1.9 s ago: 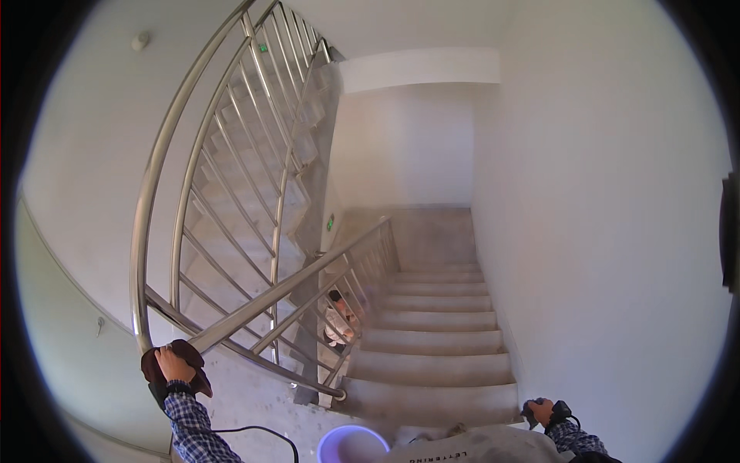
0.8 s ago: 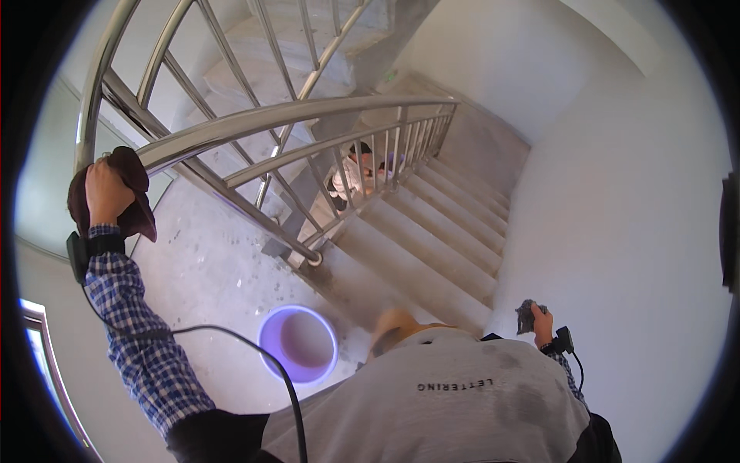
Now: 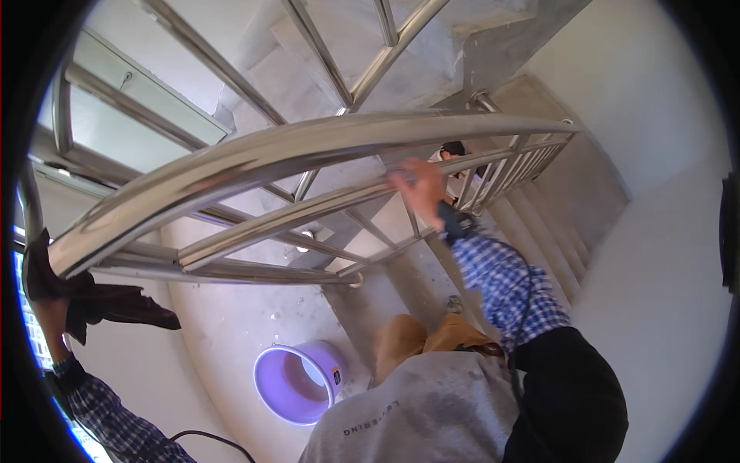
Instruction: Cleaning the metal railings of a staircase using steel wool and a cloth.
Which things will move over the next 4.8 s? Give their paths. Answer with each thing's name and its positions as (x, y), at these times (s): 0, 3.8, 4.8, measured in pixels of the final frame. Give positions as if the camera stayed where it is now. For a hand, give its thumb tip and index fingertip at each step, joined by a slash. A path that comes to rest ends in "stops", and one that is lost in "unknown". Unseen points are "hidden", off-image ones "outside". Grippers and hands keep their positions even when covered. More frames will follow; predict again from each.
dark maroon cloth: (87, 299) (122, 264) (125, 273)
gray steel wool pad: (404, 176) (324, 205) (261, 229)
left hand: (64, 277)/(39, 238) (86, 243)/(68, 218) (85, 250)/(64, 229)
right hand: (391, 178)/(397, 165) (335, 182)/(332, 180) (269, 230)/(255, 199)

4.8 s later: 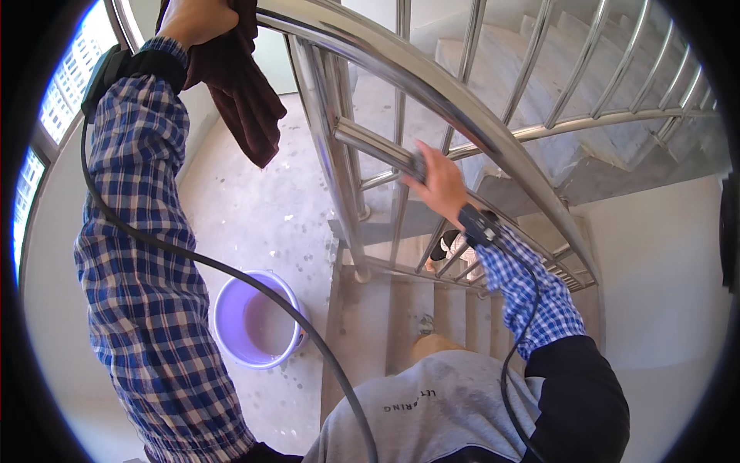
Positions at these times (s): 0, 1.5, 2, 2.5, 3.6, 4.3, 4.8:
dark maroon cloth: (231, 75) hidden (222, 332) (332, 386) (464, 180) (473, 56) (391, 134)
gray steel wool pad: (417, 168) (368, 265) (294, 306) (240, 329) hidden hidden hidden
right hand: (404, 175)/(417, 141) (359, 269)/(369, 265) (295, 300)/(305, 295) (343, 376)/(334, 368) (487, 164)/(493, 123) (581, 1)/outside (478, 65)/(482, 45)

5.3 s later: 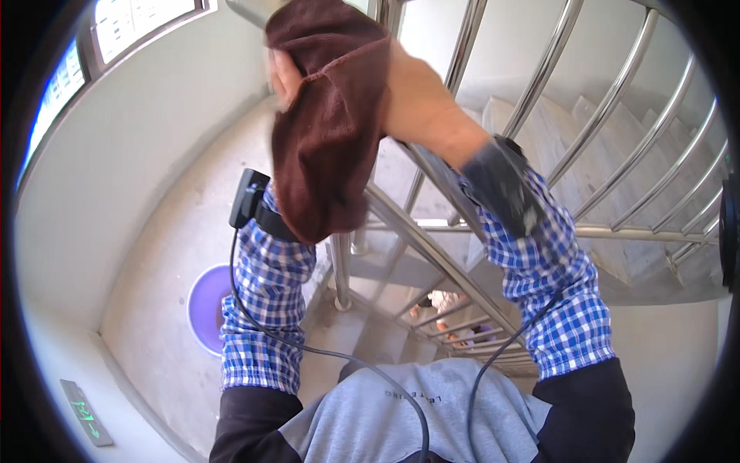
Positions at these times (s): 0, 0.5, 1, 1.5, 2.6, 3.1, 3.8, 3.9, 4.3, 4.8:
dark maroon cloth: (330, 116) (367, 216) (371, 253) (394, 267) (353, 273) (342, 331) (373, 322) (371, 324) (377, 317) (377, 281)
left hand: (414, 76)/(382, 3) (352, 169)/(341, 147) (346, 232)/(336, 215) (330, 242)/(308, 226) (339, 267)/(359, 263) (332, 299)/(331, 293) (358, 266)/(361, 266) (351, 271)/(355, 274) (334, 283)/(342, 276) (340, 262)/(344, 258)
right hand: (353, 100)/(355, 39) (378, 231)/(383, 184) (402, 239)/(419, 199) (430, 282)/(449, 241) (350, 269)/(365, 254) (393, 377)/(380, 358) (433, 329)/(420, 338) (434, 331)/(420, 330) (433, 340)/(422, 342) (457, 344)/(442, 342)

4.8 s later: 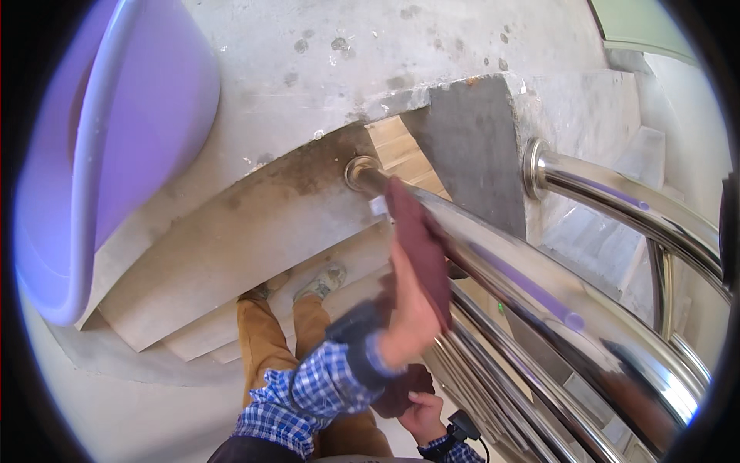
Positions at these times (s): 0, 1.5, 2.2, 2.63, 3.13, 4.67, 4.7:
dark maroon cloth: (421, 266) (532, 445) (484, 408) (489, 369) (486, 366) (450, 407) (452, 404)
left hand: (411, 215)/(416, 196) (655, 401)/(676, 361) (624, 258)/(628, 194) (501, 217)/(509, 237) (395, 247)/(409, 251) (421, 456)/(442, 423) (414, 450)/(438, 416)
right hand: (415, 397)/(404, 368) outside/(418, 442) (430, 458)/(435, 435) (480, 424)/(487, 403) (525, 451)/(540, 405) (452, 431)/(463, 417) (452, 432)/(464, 419)

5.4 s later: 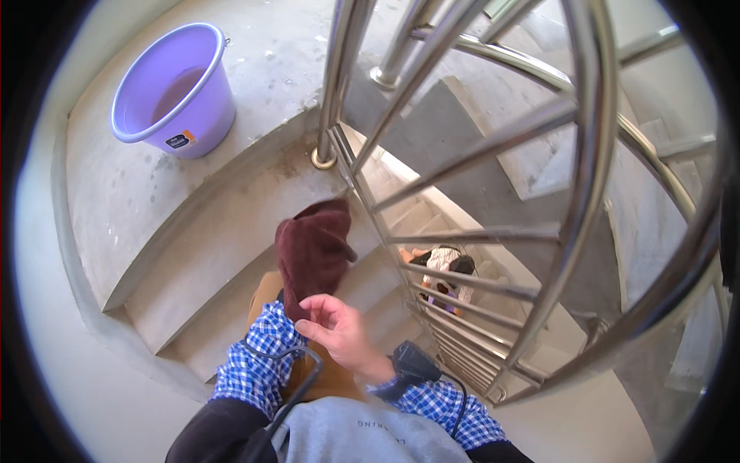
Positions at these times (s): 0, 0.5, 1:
dark maroon cloth: (312, 249) (338, 164) (355, 206)
left hand: (336, 248)/(335, 236) (363, 161)/(360, 156) (374, 209)/(376, 197)
right hand: (298, 329)/(298, 308) (364, 321)/(359, 316) (379, 269)/(365, 269)

